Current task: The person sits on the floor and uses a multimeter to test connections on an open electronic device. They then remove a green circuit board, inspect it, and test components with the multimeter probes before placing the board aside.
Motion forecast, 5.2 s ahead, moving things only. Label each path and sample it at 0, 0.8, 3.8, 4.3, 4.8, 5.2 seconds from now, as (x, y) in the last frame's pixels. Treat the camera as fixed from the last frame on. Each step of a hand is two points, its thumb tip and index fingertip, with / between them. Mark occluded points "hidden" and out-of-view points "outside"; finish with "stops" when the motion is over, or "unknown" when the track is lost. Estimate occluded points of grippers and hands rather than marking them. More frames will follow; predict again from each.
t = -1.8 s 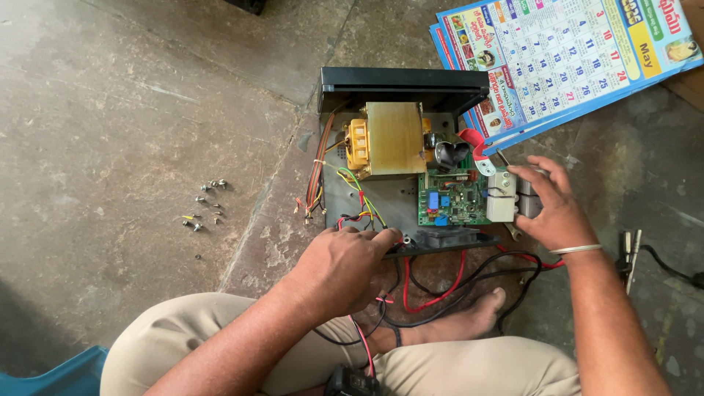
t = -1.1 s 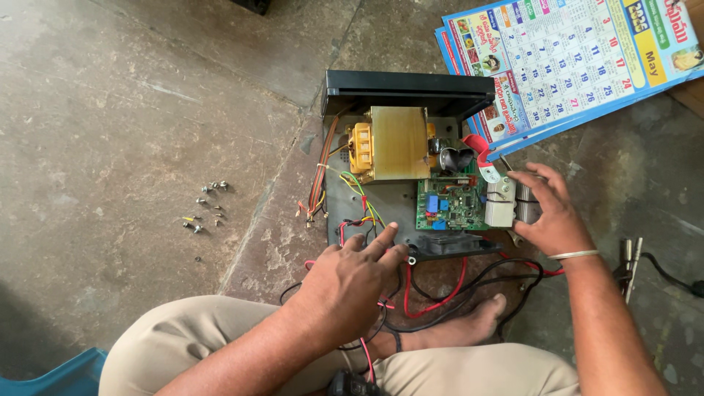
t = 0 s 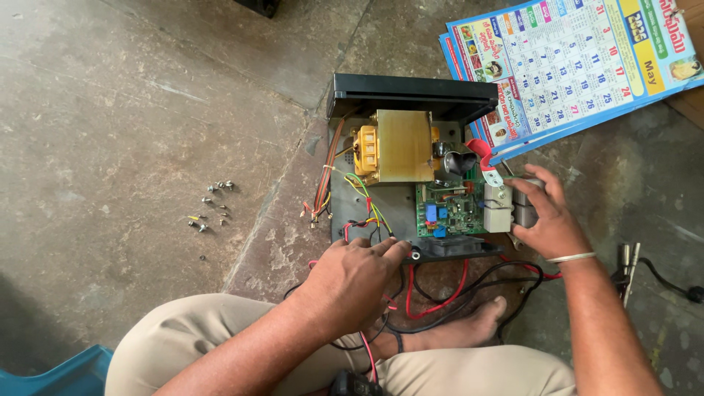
green circuit board with silver heat sinks: (474, 208) (478, 208) hidden (545, 192) (545, 192) (503, 186)
green circuit board with silver heat sinks: hidden hidden hidden (499, 262) (328, 192) (341, 172)
left hand: (381, 301)/(401, 248) (377, 289)/(399, 234) unknown
right hand: (514, 228)/(510, 183) (513, 229)/(519, 181) (483, 205)/(490, 167) (526, 274)/(521, 214) (519, 189)/(548, 163) (487, 173)/(520, 157)

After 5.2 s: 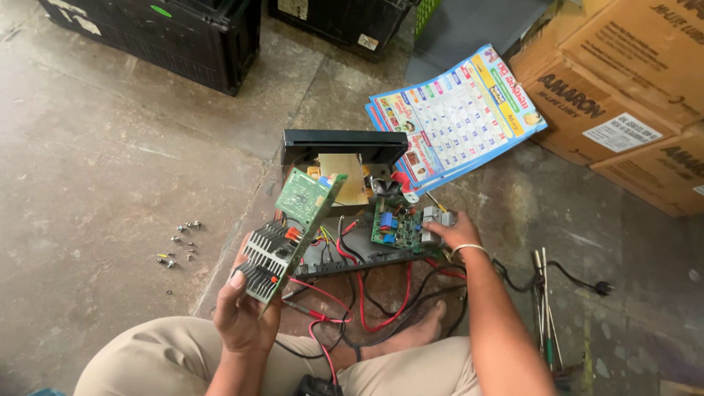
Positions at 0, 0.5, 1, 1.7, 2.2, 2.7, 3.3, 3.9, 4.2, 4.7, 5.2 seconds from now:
green circuit board with silver heat sinks: (409, 227) (484, 229) outside hidden hidden hidden hidden hidden hidden hidden hidden
green circuit board with silver heat sinks: (288, 233) (282, 236) (294, 268) (290, 264) (274, 244) (247, 233) (156, 202) (107, 201) (110, 205) (78, 256) (78, 256)
left hand: (236, 280)/(256, 242) (237, 279)/(255, 241) (262, 300)/(233, 230) (259, 297)/(224, 229) (248, 273)/(222, 231) (226, 265)/(201, 232) (174, 214)/(125, 189) (131, 221)/(80, 205) (138, 235)/(63, 230) (273, 270)/(255, 226) (375, 350)/(361, 290)
right hand: (427, 226)/(454, 211) (475, 213)/(521, 195) (494, 254)/(562, 237) (476, 275)/(566, 247) (472, 284)/(561, 253) (477, 291)/(565, 257) (474, 283)/(555, 257) (464, 290)/(545, 256) (462, 288)/(537, 255) (445, 295)/(518, 250) (414, 307)/(466, 243)

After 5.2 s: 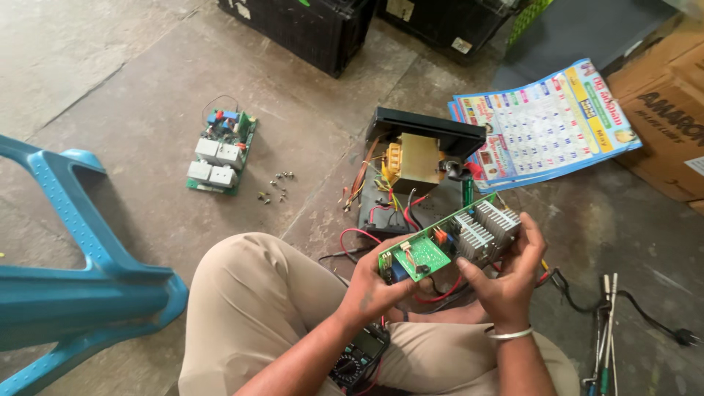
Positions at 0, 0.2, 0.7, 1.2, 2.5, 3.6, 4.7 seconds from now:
green circuit board with silver heat sinks: (449, 242) (435, 244) (425, 254) (433, 265) (433, 285) (430, 279) (424, 268)
left hand: (422, 287)/(415, 240) (418, 281)/(404, 234) (414, 278)/(415, 254) (413, 288)/(416, 258) (411, 295)/(420, 276) (408, 289)/(413, 277) (396, 270)/(405, 260)
right hand: (461, 263)/(521, 215) (449, 260)/(498, 212) (443, 275)/(480, 218) (426, 292)/(427, 271) (444, 260)/(443, 254) (428, 290)/(422, 267) (449, 273)/(483, 221)

